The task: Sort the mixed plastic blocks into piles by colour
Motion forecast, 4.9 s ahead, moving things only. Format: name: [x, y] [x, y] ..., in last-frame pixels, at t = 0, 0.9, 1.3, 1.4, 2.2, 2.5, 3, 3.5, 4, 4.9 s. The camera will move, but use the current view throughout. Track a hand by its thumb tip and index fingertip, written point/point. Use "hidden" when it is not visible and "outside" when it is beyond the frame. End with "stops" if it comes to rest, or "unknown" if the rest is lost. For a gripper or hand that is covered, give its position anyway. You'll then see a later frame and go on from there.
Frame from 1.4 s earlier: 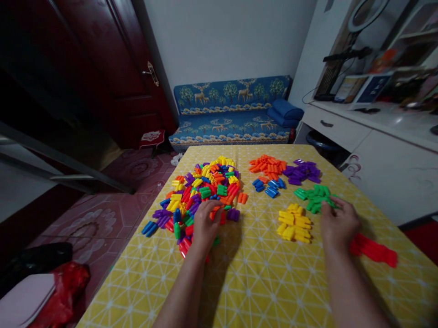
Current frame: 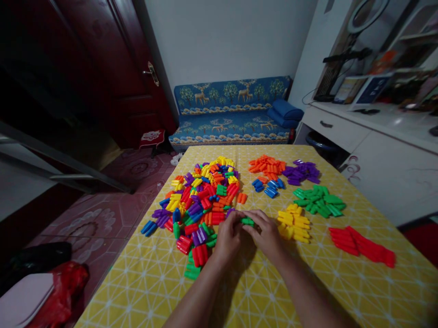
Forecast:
green plastic block: [248, 221] [298, 197] [322, 196] hidden hidden hidden hidden hidden hidden hidden
purple plastic block: [230, 212] [230, 212] [230, 212] [230, 212] [230, 212] [233, 211] [238, 209] [295, 172] hidden hidden
red plastic block: [218, 218] [218, 218] [218, 218] [218, 218] hidden hidden [232, 211] [244, 217] [245, 216] [273, 220]
left hand: [243, 225]/[245, 217] [246, 216]/[249, 214] [247, 218]/[252, 216] [247, 219]/[252, 217] [230, 218]/[232, 208] [225, 218]/[229, 210] [230, 212]/[230, 203] [242, 222]/[246, 213] [245, 220]/[248, 215] [249, 225]/[253, 217]
right hand: [246, 223]/[242, 212] [293, 201]/[298, 194] [319, 196]/[322, 195] [307, 200]/[308, 196] [244, 227]/[235, 212] [237, 221]/[228, 209] [240, 213]/[242, 203] [292, 176]/[299, 171] unknown

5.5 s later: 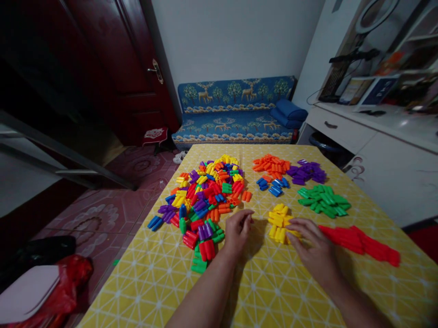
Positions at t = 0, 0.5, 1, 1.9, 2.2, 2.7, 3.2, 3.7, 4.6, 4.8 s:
red plastic block: [207, 250] [207, 250] [222, 241] [247, 227] [247, 232] [312, 221] [324, 235] [330, 233] [326, 230] [326, 230]
purple plastic block: [205, 231] hidden hidden [254, 234] [250, 234] [245, 235] [247, 235] [244, 230] stops
red plastic block: [197, 224] [197, 224] [197, 224] [197, 224] [197, 224] [197, 224] [197, 224] [216, 227] [255, 234] [260, 239]
left hand: [250, 218]/[254, 214] [229, 252]/[229, 231] [214, 238]/[223, 223] [252, 224]/[256, 218] [259, 237]/[258, 222] [257, 236]/[255, 226] [257, 237]/[256, 228] [216, 219]/[220, 210] [259, 236]/[253, 230] [263, 243]/[255, 232]
right hand: [291, 234]/[286, 231] [249, 250]/[240, 247] [246, 247]/[240, 246] [255, 238]/[253, 222] [255, 240]/[250, 230] [318, 228]/[313, 219] [319, 233]/[316, 226] [335, 231]/[327, 224] [269, 249]/[266, 229] [268, 247]/[264, 229]

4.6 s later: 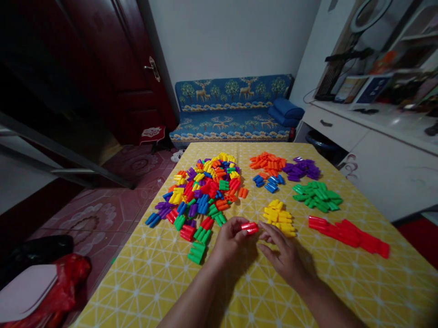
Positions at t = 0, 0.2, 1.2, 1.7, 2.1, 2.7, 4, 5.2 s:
purple plastic block: [240, 225] [240, 225] [240, 225] [236, 224] [267, 197] hidden hidden hidden
red plastic block: [250, 228] [255, 233] [307, 232] [317, 232] stops
green plastic block: [220, 218] [220, 218] [220, 218] [220, 218] [220, 218] [220, 210] [235, 221] [320, 184]
left hand: [254, 230]/[249, 225] [258, 236]/[251, 227] [229, 225]/[227, 212] [226, 224]/[227, 214] [225, 224]/[228, 216] [227, 219]/[226, 210] [232, 219]/[233, 210] [236, 227]/[242, 217]
right hand: [264, 242]/[261, 224] [263, 241]/[259, 223] [295, 224]/[292, 215] [239, 232]/[230, 222] [265, 201]/[264, 193] unknown

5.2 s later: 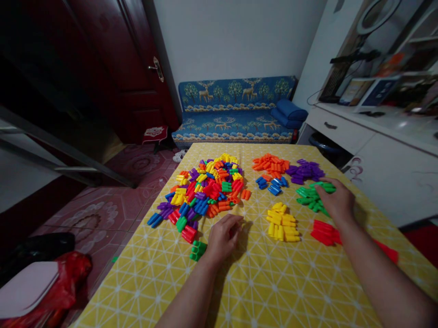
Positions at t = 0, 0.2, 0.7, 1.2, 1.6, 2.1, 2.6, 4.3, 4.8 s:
green plastic block: hidden hidden [215, 231] [218, 232] [245, 207] [243, 205] [235, 220] [241, 218] [323, 188]
green plastic block: [198, 251] [198, 251] [198, 251] [219, 228] [230, 217] [226, 211] [232, 212] [234, 212] [324, 185]
left hand: [239, 229]/[245, 220] [238, 229]/[246, 222] [241, 245]/[250, 235] [245, 260]/[257, 245] [237, 222]/[237, 211] [230, 217]/[233, 209] [236, 214]/[235, 212] [238, 218]/[239, 213] [237, 214]/[239, 210]
right hand: [315, 185]/[318, 181] [315, 186]/[315, 186] [249, 226]/[242, 214] [218, 237]/[217, 230] [245, 208]/[245, 204] [243, 209]/[247, 197] [238, 213]/[239, 210] [237, 220]/[237, 206] [320, 185]/[328, 179]

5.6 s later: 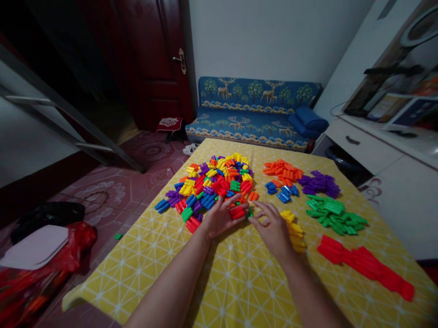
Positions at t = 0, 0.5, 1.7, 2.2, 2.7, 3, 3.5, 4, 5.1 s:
red plastic block: [237, 213] [259, 214] hidden hidden hidden [320, 231] stops
green plastic block: [250, 213] hidden [240, 222] [240, 222] [239, 222] [238, 213] [239, 215] [253, 211] hidden
left hand: [223, 195]/[242, 196] [232, 207]/[245, 200] [250, 224]/[253, 223] [249, 224]/[253, 222] [248, 222]/[252, 222] [245, 214]/[247, 210] [236, 206]/[239, 197] [239, 206]/[239, 199] [241, 209]/[242, 207]
right hand: [254, 215]/[254, 203] [259, 217]/[259, 205] [282, 190]/[278, 181] [268, 192]/[265, 188] [288, 190]/[286, 189] [268, 200]/[266, 196] [239, 220]/[240, 205] [248, 216]/[250, 206] unknown

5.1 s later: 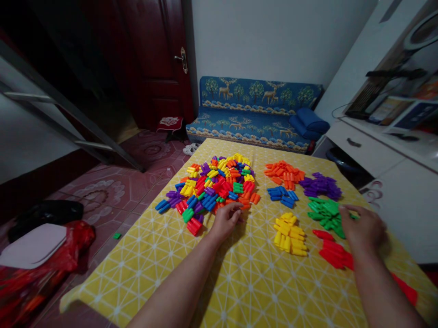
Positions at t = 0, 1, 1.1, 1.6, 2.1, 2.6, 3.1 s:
green plastic block: [238, 188] [283, 185] [301, 191] [307, 208] hidden hidden hidden
blue plastic block: [233, 196] [233, 196] [233, 196] [233, 196] [233, 196] [232, 196] [247, 191]
left hand: [243, 211]/[244, 208] [240, 212]/[244, 210] [240, 212]/[244, 210] [240, 212]/[245, 210] [241, 212]/[245, 211] [231, 206]/[238, 205] [231, 207]/[237, 204]

